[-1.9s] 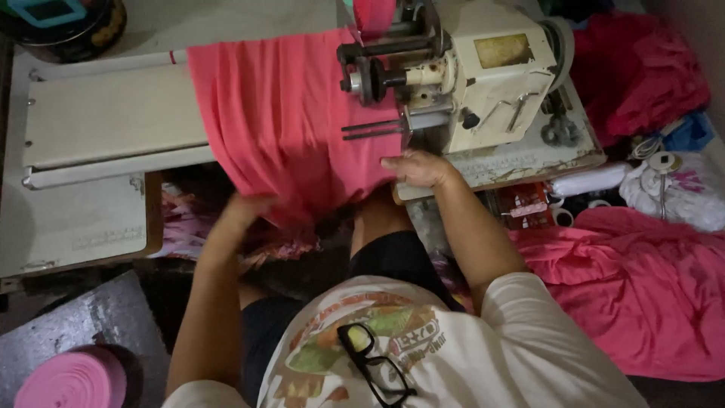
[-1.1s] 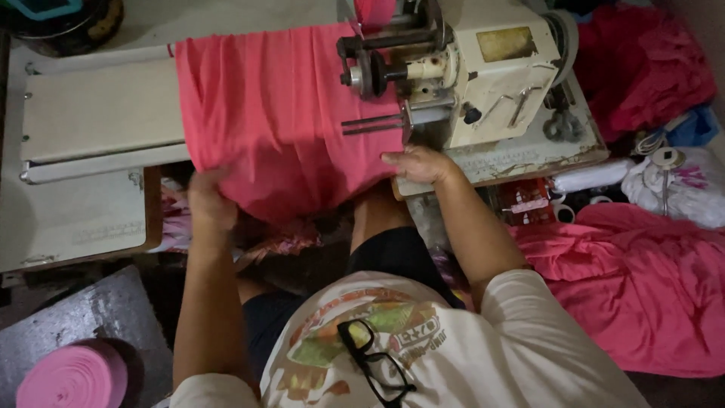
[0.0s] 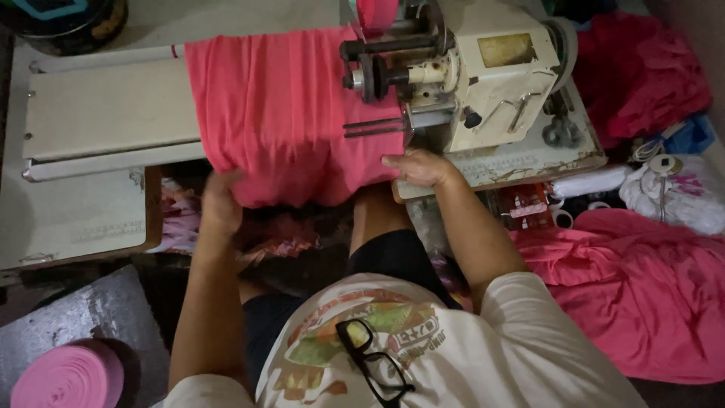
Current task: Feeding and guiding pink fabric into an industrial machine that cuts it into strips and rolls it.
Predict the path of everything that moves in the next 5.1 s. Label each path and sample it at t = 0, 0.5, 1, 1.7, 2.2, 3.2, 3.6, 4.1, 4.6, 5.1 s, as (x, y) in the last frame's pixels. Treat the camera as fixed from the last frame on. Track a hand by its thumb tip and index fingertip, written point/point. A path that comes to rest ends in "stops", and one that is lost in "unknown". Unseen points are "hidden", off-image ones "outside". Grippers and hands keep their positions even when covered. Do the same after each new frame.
left hand: (251, 167)/(242, 145) (272, 195)/(262, 175) (244, 174)/(236, 157) (238, 174)/(237, 163) (280, 187)/(266, 180) (274, 197)/(265, 180) (281, 196)/(270, 186) (238, 173)/(232, 150) (278, 197)/(268, 179) (248, 172)/(243, 157)

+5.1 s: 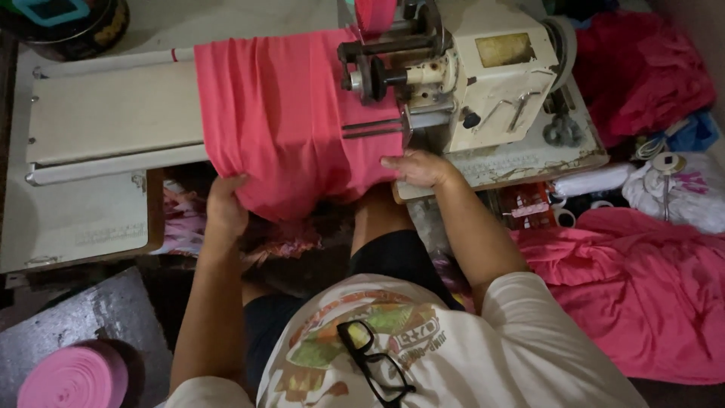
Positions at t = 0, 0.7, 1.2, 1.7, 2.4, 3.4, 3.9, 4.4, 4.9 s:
left hand: (249, 174)/(244, 159) (253, 166)/(247, 152) (287, 193)/(267, 178) (242, 179)/(232, 160) (252, 179)/(245, 163) (245, 165)/(242, 158) (276, 195)/(269, 181) (251, 169)/(251, 157) (283, 196)/(271, 179)

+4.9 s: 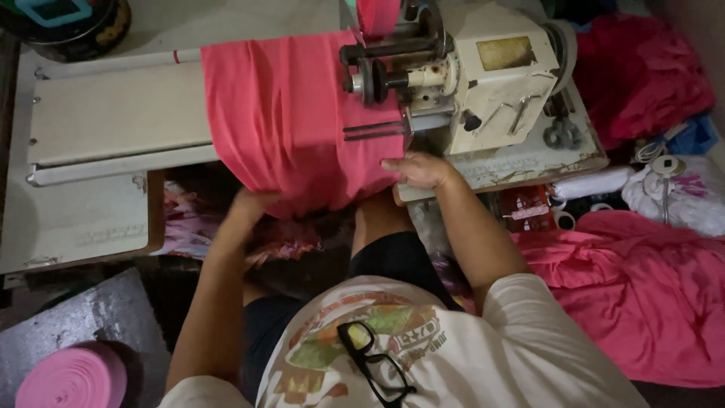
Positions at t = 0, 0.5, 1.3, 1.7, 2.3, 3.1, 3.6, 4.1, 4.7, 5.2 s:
left hand: (283, 199)/(271, 181) (239, 168)/(239, 154) (282, 196)/(275, 183) (284, 197)/(274, 181) (282, 197)/(269, 173) (275, 197)/(269, 183) (262, 185)/(255, 169) (266, 188)/(273, 182) (292, 202)/(283, 186) (258, 184)/(259, 178)

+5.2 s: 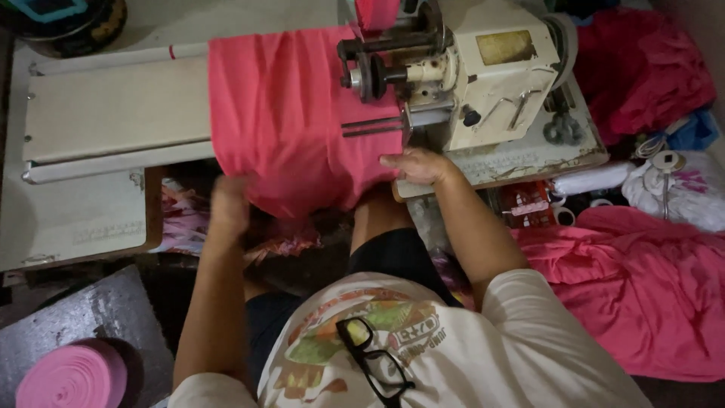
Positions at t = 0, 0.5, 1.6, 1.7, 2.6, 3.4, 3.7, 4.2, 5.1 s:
left hand: (257, 182)/(258, 176) (269, 188)/(262, 172) (298, 201)/(289, 192) (292, 190)/(284, 176) (281, 199)/(272, 178) (276, 192)/(270, 184) (278, 187)/(276, 175) (291, 195)/(283, 183) (282, 195)/(271, 180)

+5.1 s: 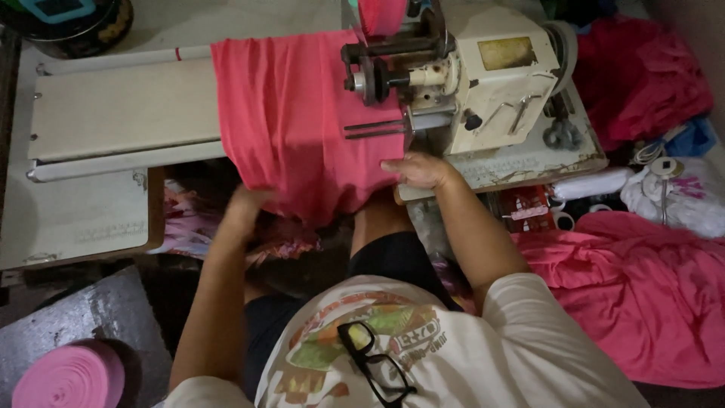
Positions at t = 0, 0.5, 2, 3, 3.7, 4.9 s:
left hand: (283, 196)/(272, 181) (256, 172)/(251, 155) (262, 192)/(257, 183) (236, 177)/(236, 159) (254, 190)/(254, 177) (263, 187)/(268, 177)

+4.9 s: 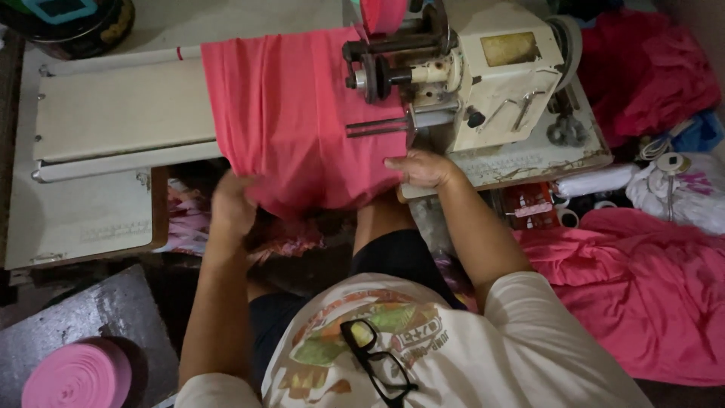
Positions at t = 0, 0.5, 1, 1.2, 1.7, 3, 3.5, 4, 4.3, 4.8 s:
left hand: (264, 187)/(269, 177) (276, 185)/(277, 169) (286, 206)/(279, 193) (241, 178)/(242, 163) (279, 196)/(279, 188) (280, 197)/(276, 195) (245, 173)/(244, 165) (251, 183)/(253, 171) (224, 180)/(223, 166) (254, 192)/(263, 184)

